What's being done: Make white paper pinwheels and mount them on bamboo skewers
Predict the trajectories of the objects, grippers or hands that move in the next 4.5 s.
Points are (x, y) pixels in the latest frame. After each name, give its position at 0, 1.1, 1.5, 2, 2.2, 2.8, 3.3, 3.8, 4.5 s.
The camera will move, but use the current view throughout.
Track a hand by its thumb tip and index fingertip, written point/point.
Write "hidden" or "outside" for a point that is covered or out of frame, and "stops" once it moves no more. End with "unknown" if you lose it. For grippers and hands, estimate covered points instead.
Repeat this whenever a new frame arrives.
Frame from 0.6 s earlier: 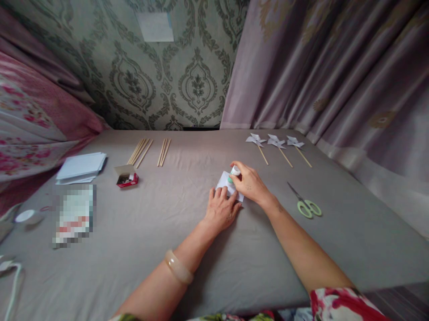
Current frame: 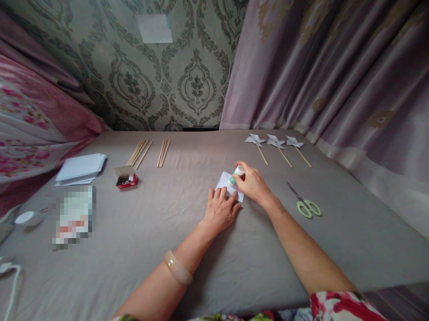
green and white glue stick: (236, 176) (240, 176) (239, 178) (237, 177) (239, 175) (239, 177) (242, 178) (249, 171) (219, 183)
left hand: (240, 205)/(237, 193) (239, 203)/(235, 192) (239, 203)/(236, 193) (239, 204)/(235, 193) (239, 203)/(236, 192) (239, 204)/(235, 193) (239, 204)/(235, 193) (238, 203)/(235, 194) (226, 186)/(224, 185)
right hand: (235, 176)/(233, 167) (237, 179)/(238, 170) (238, 180)/(234, 167) (236, 179)/(234, 166) (237, 178)/(235, 165) (239, 179)/(237, 167) (240, 179)/(239, 167) (249, 170)/(252, 164) (225, 180)/(222, 187)

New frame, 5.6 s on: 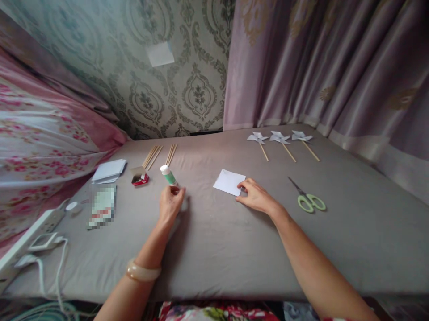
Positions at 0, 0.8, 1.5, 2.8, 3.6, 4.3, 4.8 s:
white paper square: (229, 183) (231, 176) (227, 170) (227, 180) stops
left hand: (185, 187)/(181, 190) (221, 176)/(221, 176) (219, 172)/(215, 173) (224, 185)/(226, 186) (227, 187)/(230, 186) (229, 186)/(229, 190) (229, 187)/(228, 191)
right hand: (237, 198)/(237, 189) (235, 190)/(235, 194) (235, 186)/(227, 182) (233, 181)/(232, 177) (232, 181)/(230, 176) (231, 181)/(229, 181) (232, 182)/(228, 183)

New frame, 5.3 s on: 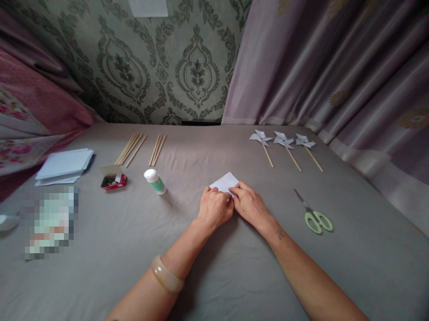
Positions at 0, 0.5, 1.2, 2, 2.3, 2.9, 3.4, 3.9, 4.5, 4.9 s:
white paper square: (225, 185) (226, 189) (229, 189) (228, 195) (230, 197) (231, 197) (230, 196) stops
left hand: (230, 199)/(229, 203) (219, 185)/(221, 187) (217, 183)/(219, 183) (209, 186)/(212, 181) (209, 186)/(212, 181) (222, 194)/(222, 194) (222, 193)/(222, 192) (223, 194)/(223, 193) (228, 208)/(226, 210) (228, 207)/(226, 211)
right hand: (235, 194)/(228, 193) (237, 189)/(230, 193) (245, 185)/(234, 182) (237, 210)/(233, 204) (241, 211)/(235, 210) (239, 214)/(233, 213) (239, 211)/(233, 211) (239, 204)/(229, 198) (236, 204)/(228, 201) (235, 202)/(228, 202)

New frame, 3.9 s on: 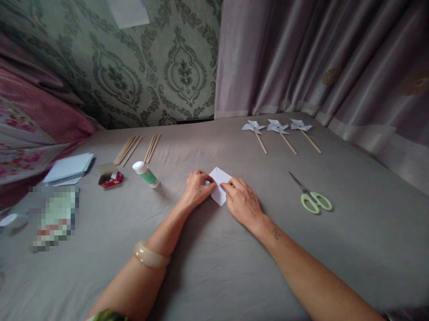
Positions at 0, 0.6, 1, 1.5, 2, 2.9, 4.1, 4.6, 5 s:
green and white glue stick: (145, 174) (145, 174) (145, 174) (145, 174) (145, 174) (145, 174) (238, 157) (225, 175) (212, 178)
left hand: (214, 183)/(215, 183) (218, 195)/(218, 198) (217, 194)/(217, 199) (217, 190)/(218, 195) (216, 190)/(217, 187) (159, 178)/(152, 177) (214, 188)/(214, 184) (216, 194)/(218, 194) (215, 195)/(216, 196)
right hand: (229, 190)/(220, 187) (226, 191)/(220, 190) (225, 189)/(220, 191) (229, 187)/(218, 184) (237, 180)/(228, 177) (238, 178)/(233, 177) (247, 165)/(251, 161) (227, 171)/(225, 161) (213, 176)/(207, 167)

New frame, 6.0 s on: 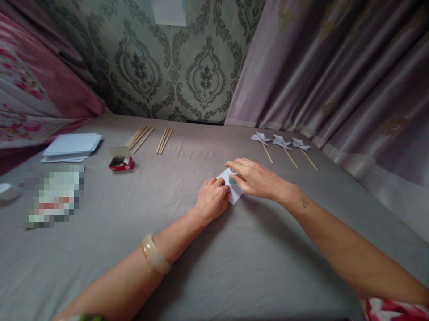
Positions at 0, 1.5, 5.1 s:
green and white glue stick: (233, 175) (230, 175) (154, 159)
left hand: (229, 192)/(228, 194) (228, 192)/(228, 194) (168, 175)/(157, 179)
right hand: (232, 176)/(224, 169) (230, 177)/(221, 174) (237, 200)/(234, 200)

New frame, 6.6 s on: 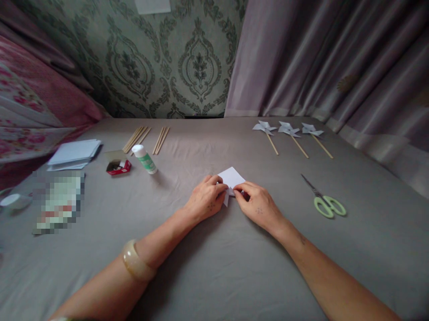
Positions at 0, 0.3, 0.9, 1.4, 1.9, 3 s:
right hand: (236, 191)/(232, 193) (237, 188)/(234, 183) (236, 188)/(231, 189) (236, 188)/(231, 190) (236, 188)/(231, 190) (235, 187)/(228, 187)

